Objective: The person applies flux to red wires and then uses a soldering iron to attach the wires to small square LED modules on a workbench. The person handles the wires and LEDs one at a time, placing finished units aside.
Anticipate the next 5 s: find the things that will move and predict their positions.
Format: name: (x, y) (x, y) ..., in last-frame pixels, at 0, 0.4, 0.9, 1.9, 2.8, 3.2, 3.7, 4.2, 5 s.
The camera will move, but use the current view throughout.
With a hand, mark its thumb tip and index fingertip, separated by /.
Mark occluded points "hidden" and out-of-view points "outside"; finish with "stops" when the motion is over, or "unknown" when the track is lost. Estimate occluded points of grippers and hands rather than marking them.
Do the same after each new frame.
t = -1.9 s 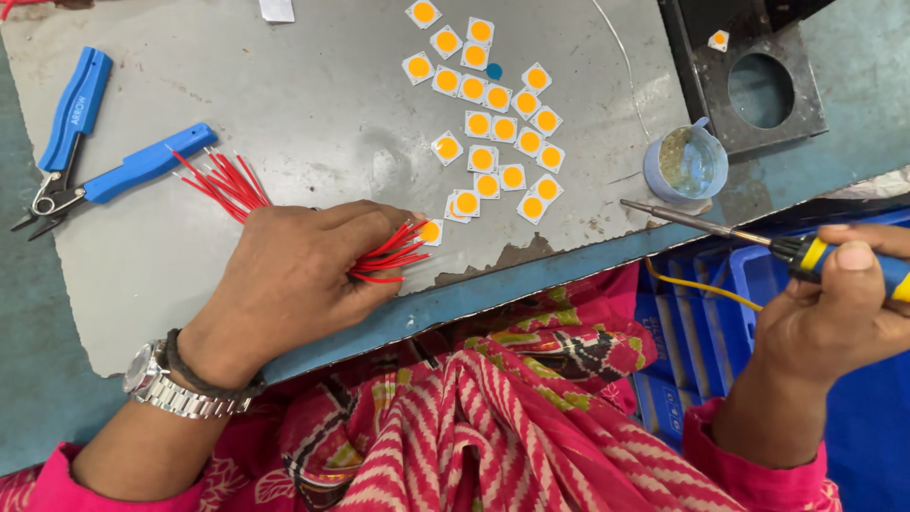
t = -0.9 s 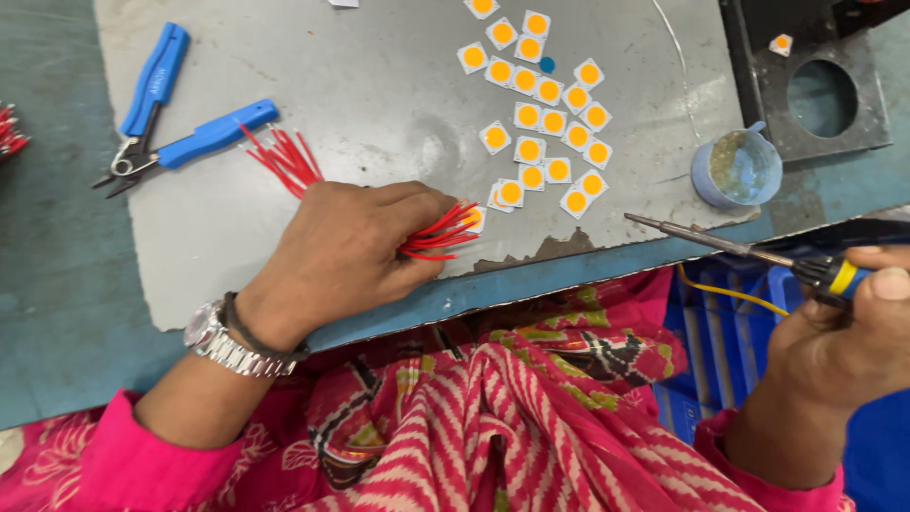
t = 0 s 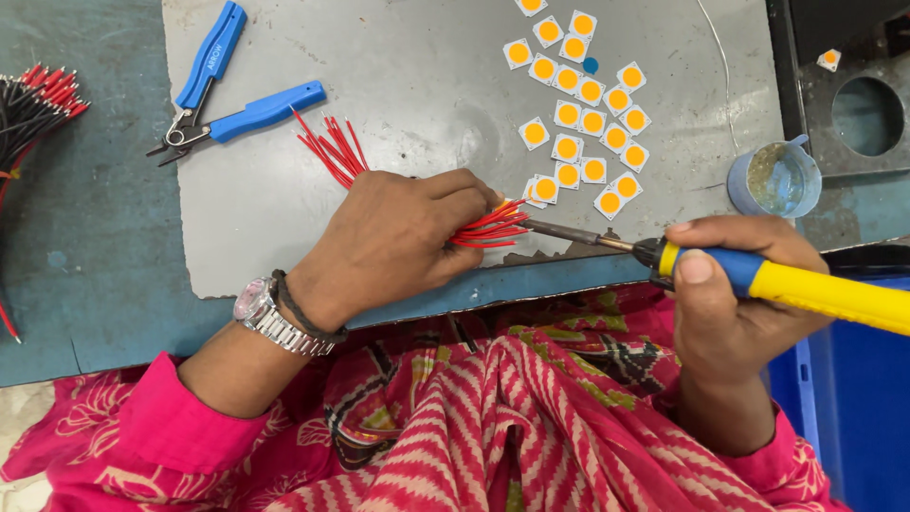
yellow and blue soldering iron: (668, 260) (651, 263) (654, 257) (761, 174) (640, 159) (663, 174) (757, 267) (837, 266) (705, 236)
bunch of red wires: (405, 206) (410, 206) (414, 205) (404, 197) (386, 181) (402, 176) (412, 178) (418, 176) (426, 177)
square LED module: (508, 208) (508, 208) (508, 208) (496, 189) (446, 79) stops
left hand: (477, 248)/(484, 210) (480, 251)/(490, 206) (482, 251)/(487, 209) (470, 228)/(467, 196) (469, 194)/(461, 170) (487, 203)/(470, 191) (494, 211)/(486, 193) (494, 219)/(501, 178) (495, 217)/(516, 172)
right hand: (694, 254)/(694, 239) (662, 255)/(671, 246) (669, 246)/(679, 238) (755, 217)/(773, 172) (582, 204)/(613, 178) (604, 215)/(629, 194) (705, 303)/(726, 274) (862, 310)/(826, 276) (742, 240)/(739, 224)

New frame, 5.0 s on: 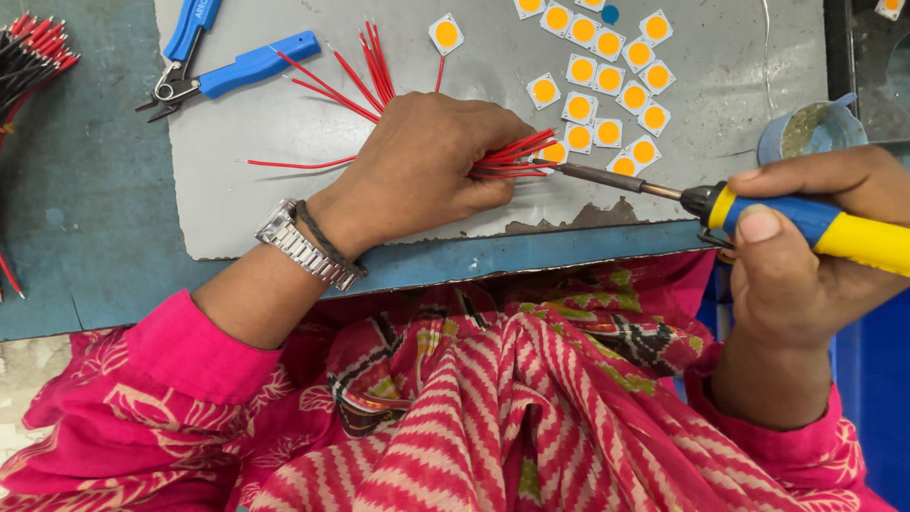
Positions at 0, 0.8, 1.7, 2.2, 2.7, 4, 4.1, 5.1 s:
yellow and blue soldering iron: (722, 209) (698, 209) (700, 200) (769, 219) outside outside outside outside
left hand: (498, 185)/(522, 138) (502, 182)/(524, 141) (502, 180)/(528, 142) (503, 182)/(530, 143) (497, 192)/(520, 153) (501, 193)/(528, 148) (500, 192)/(527, 148) (498, 200)/(514, 161)
right hand: (763, 213)/(762, 196) (723, 205)/(729, 193) (726, 195)/(726, 185) (827, 230)/(808, 212) outside outside outside outside

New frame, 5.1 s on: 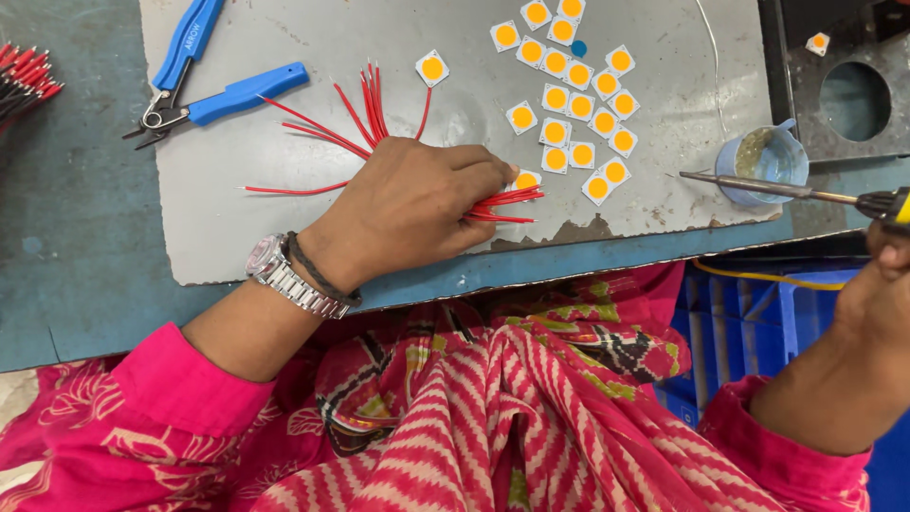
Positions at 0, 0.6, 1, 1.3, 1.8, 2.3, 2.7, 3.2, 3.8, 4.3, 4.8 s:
yellow and blue soldering iron: (896, 208) (890, 220) (888, 213) (882, 223) (836, 225) (704, 215) (682, 226) (698, 226) (640, 119) (593, 113) (586, 143)
bunch of red wires: (415, 175) (416, 176) (415, 176) (415, 176) (417, 177) (416, 175) (417, 178) (417, 178) (414, 166) (396, 154) (345, 123)
square LED module: hidden hidden hidden hidden hidden hidden hidden hidden hidden (531, 173) (524, 205)
left hand: (482, 217)/(497, 180) (483, 219)/(502, 180) (483, 218)/(499, 182) (482, 218)/(497, 183) (483, 217)/(500, 181) (488, 219)/(501, 181) (489, 224)/(502, 181) (489, 224)/(502, 183) (486, 211)/(497, 174) (475, 192)/(481, 159) (441, 125)/(416, 116)
right hand: (883, 255)/(897, 242) (885, 258)/(893, 241) (883, 256)/(887, 233) (902, 248)/(880, 250) (888, 227)/(852, 236) (757, 200)/(738, 198) (723, 210)/(715, 207) (750, 218)/(738, 213) (584, 182)/(621, 134) (533, 181)/(559, 140) (529, 211)/(562, 181)

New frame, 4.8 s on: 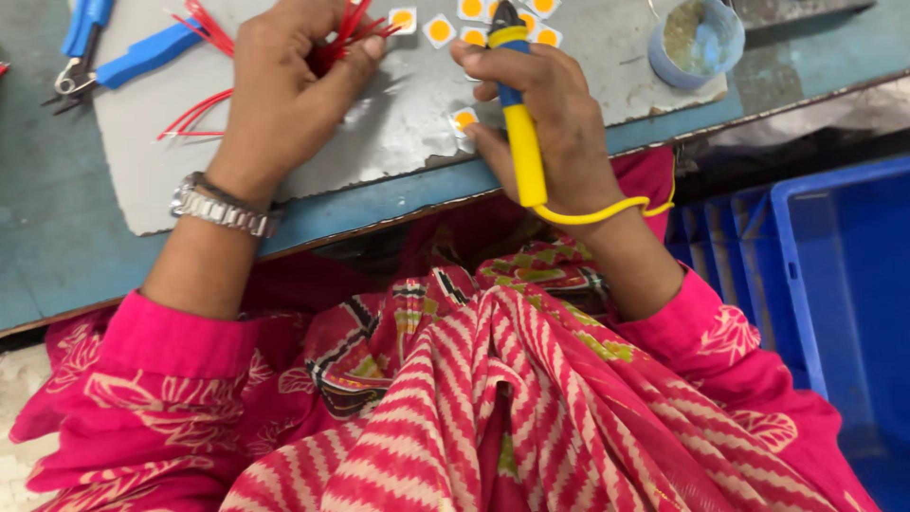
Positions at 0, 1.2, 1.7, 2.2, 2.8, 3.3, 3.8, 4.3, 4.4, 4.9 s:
yellow and blue soldering iron: (508, 38) (488, 64) (489, 64) (521, 34) (544, 53) (549, 53) (835, 55) (714, 157) (700, 155) (689, 145)
bunch of red wires: (277, 64) (314, 79) (306, 82) (315, 98) (332, 120) (340, 129) (353, 137) (369, 125) (371, 124) (376, 122)
square LED module: hidden hidden hidden outside outside outside (389, 1) outside outside outside
square LED module: (465, 121) (463, 106) (464, 110) (458, 100) (471, 90) (475, 93) (484, 51) stops
left hand: (373, 55)/(348, 50) (403, 99)/(398, 94) (379, 112)/(374, 106) (399, 145)/(397, 122) (429, 174)/(451, 125) (430, 182)/(447, 138) (445, 189)/(459, 149) (464, 178)/(480, 134) (467, 177)/(484, 132) (473, 173)/(483, 134)
right hand: (472, 128)/(484, 77) (444, 125)/(467, 49) (450, 124)/(476, 43) (461, 131)/(490, 60) (473, 153)/(513, 76) (479, 159)/(518, 76) (819, 95)/(876, 38) (748, 140)/(752, 128) (729, 139)/(736, 127) (706, 130)/(715, 111)

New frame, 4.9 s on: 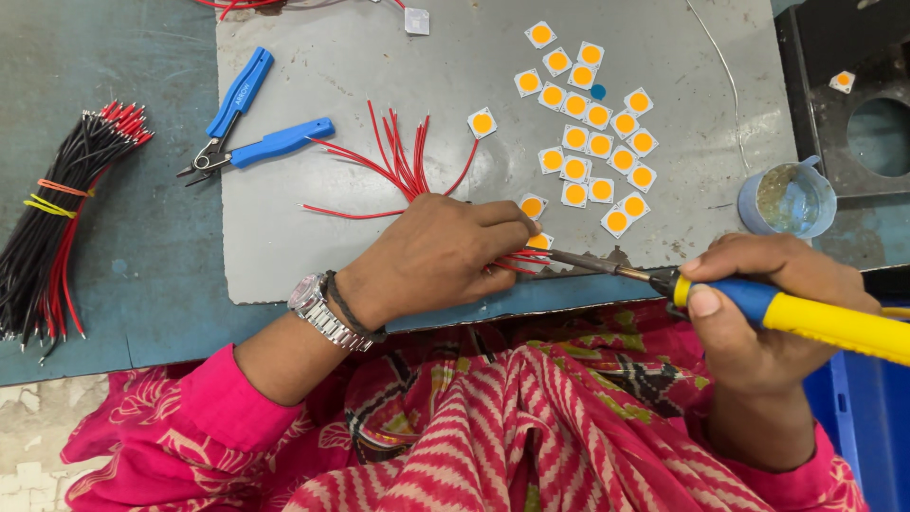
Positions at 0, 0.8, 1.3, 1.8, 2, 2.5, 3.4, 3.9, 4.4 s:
yellow and blue soldering iron: (682, 290) (711, 289) (692, 287) (697, 286) (719, 279) (742, 178) (594, 117) (580, 92) (546, 73)
bunch of red wires: (435, 218) (434, 215) (435, 217) (435, 215) (435, 214) (360, 167) (395, 183) (379, 164) (360, 135)
square LED module: (482, 122) (481, 121) (483, 119) (483, 119) (483, 119) (462, 109) (446, 71) (437, 61) (420, 41)
square LED module: (532, 206) (532, 206) (532, 206) (532, 206) (532, 206) (462, 132) (461, 80) (453, 74) (438, 55)
square LED module: (539, 243) (539, 243) (539, 243) (539, 243) (539, 243) (459, 144) (466, 117) (461, 118) (449, 104)
square LED module: (552, 159) (552, 159) (552, 159) (552, 159) (552, 159) (552, 159) (529, 187) (520, 194) (507, 181)
left hand: (507, 268)/(520, 240) (506, 270)/(523, 236) (507, 269)/(521, 238) (507, 272)/(526, 232) (508, 272)/(530, 229) (438, 178)/(440, 151) (485, 210)/(487, 190) (466, 179)/(458, 166) (446, 149)/(430, 139)
right hand: (696, 285)/(706, 266) (728, 282)/(741, 269) (706, 275)/(718, 263) (715, 273)/(726, 262) (738, 269)/(747, 264) (746, 231)/(777, 178) (542, 206)/(553, 146) (521, 193)/(539, 132) (506, 175)/(509, 116)

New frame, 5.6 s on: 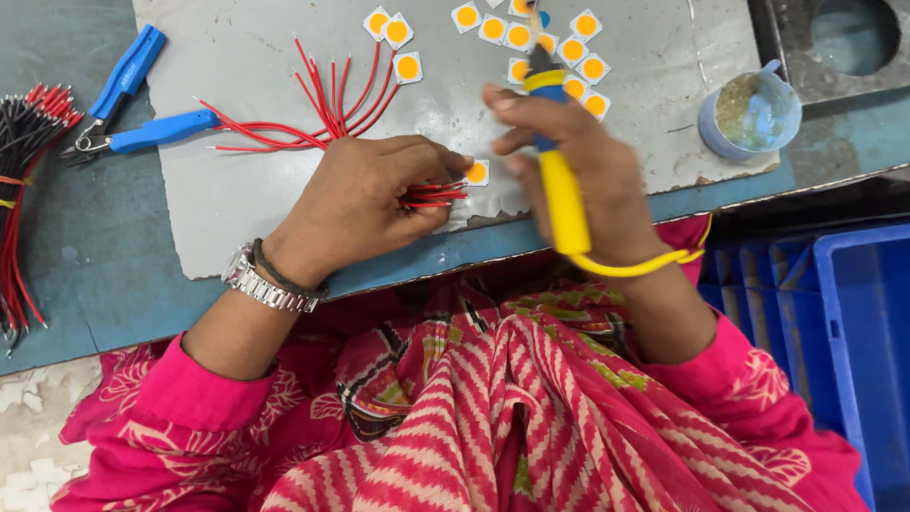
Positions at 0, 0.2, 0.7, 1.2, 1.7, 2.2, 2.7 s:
yellow and blue soldering iron: (546, 82) (631, 96) (712, 196) (613, 204) (600, 213) (614, 201) (596, 210)
left hand: (445, 207)/(460, 173) (447, 211)/(454, 177) (452, 219)/(448, 192) (453, 221)/(452, 191) (457, 219)/(460, 182) (461, 214)/(467, 177) (463, 214)/(469, 178)
right hand: (518, 156)/(515, 108) (630, 165)/(658, 85) (773, 204)/(759, 177) (636, 195)/(644, 182) (618, 201)/(627, 187) (638, 191)/(646, 174) (612, 191)/(617, 181)

